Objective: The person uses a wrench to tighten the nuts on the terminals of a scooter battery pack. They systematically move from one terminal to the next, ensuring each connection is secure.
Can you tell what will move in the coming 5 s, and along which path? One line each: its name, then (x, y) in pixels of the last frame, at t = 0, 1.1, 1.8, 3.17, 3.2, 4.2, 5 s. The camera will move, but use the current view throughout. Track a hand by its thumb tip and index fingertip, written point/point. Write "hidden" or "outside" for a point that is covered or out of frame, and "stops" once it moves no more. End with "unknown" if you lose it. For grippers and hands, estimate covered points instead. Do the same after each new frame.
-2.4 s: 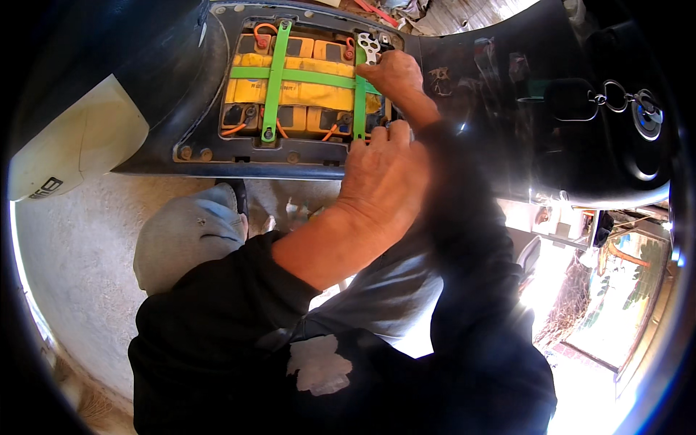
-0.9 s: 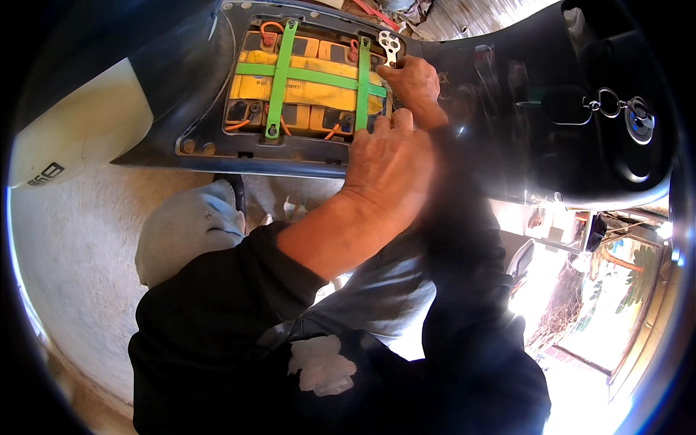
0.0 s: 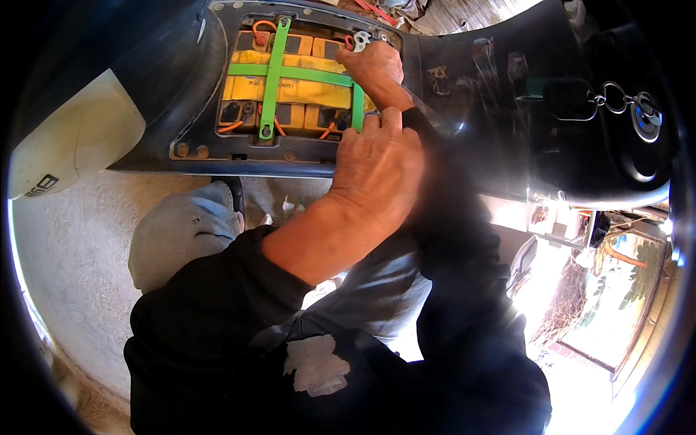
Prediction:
silver multi-hole wrench: (362, 41) (387, 39) (376, 44) (372, 47) (377, 46) (375, 45) (372, 41)
right hand: (340, 55)/(362, 63) (359, 49)/(383, 63) (351, 56)/(374, 66) (360, 65)/(383, 68) (364, 67)/(385, 68) (352, 57)/(377, 68) (348, 53)/(372, 62)

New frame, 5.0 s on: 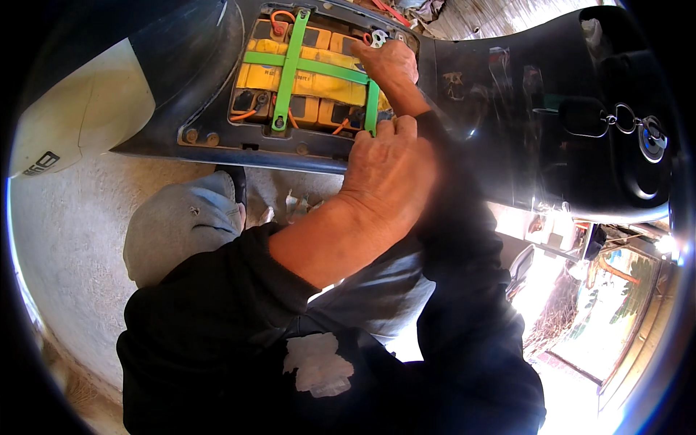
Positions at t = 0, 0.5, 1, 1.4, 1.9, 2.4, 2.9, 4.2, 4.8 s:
silver multi-hole wrench: (378, 39) (389, 46) (391, 45) (378, 41) (381, 39) (376, 36) (380, 41) hidden (390, 44)
left hand: (401, 168)/(405, 157) (404, 169)/(406, 157) (404, 173)/(408, 161) (402, 172)/(405, 164) (398, 169)/(403, 161) (393, 164)/(395, 156) (396, 171)/(400, 163) (372, 148)/(384, 133) (401, 179)/(409, 167)
right hand: (354, 49)/(377, 59) (378, 68)/(400, 67) (368, 57)/(394, 69) (354, 53)/(376, 63) (352, 46)/(376, 58) (349, 43)/(368, 53) (350, 50)/(380, 61) (344, 41)/(362, 46) (370, 59)/(384, 67)

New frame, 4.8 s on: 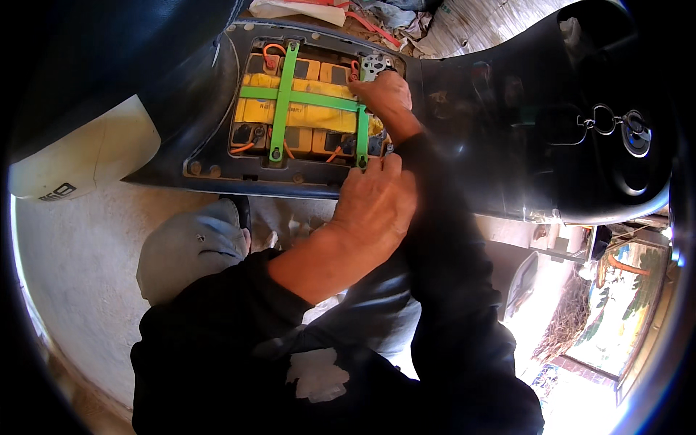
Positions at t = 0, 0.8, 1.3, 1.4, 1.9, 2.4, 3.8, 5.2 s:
silver multi-hole wrench: (373, 67) (357, 66) (357, 70) (358, 70) (353, 65) (355, 66) (368, 67) (354, 59)
left hand: (388, 199)/(395, 187) (388, 209)/(390, 199) (389, 208)/(386, 199) (389, 209)/(386, 199) (381, 208)/(379, 199) (385, 208)/(382, 198) (383, 215)/(384, 205) (363, 219)/(360, 210)
right hand: (355, 84)/(369, 90) (351, 94)/(356, 92) (341, 92)/(361, 96) (338, 93)/(360, 95) (334, 88)/(348, 90) (339, 87)/(352, 90) (353, 87)/(374, 88) (321, 73)/(337, 83)

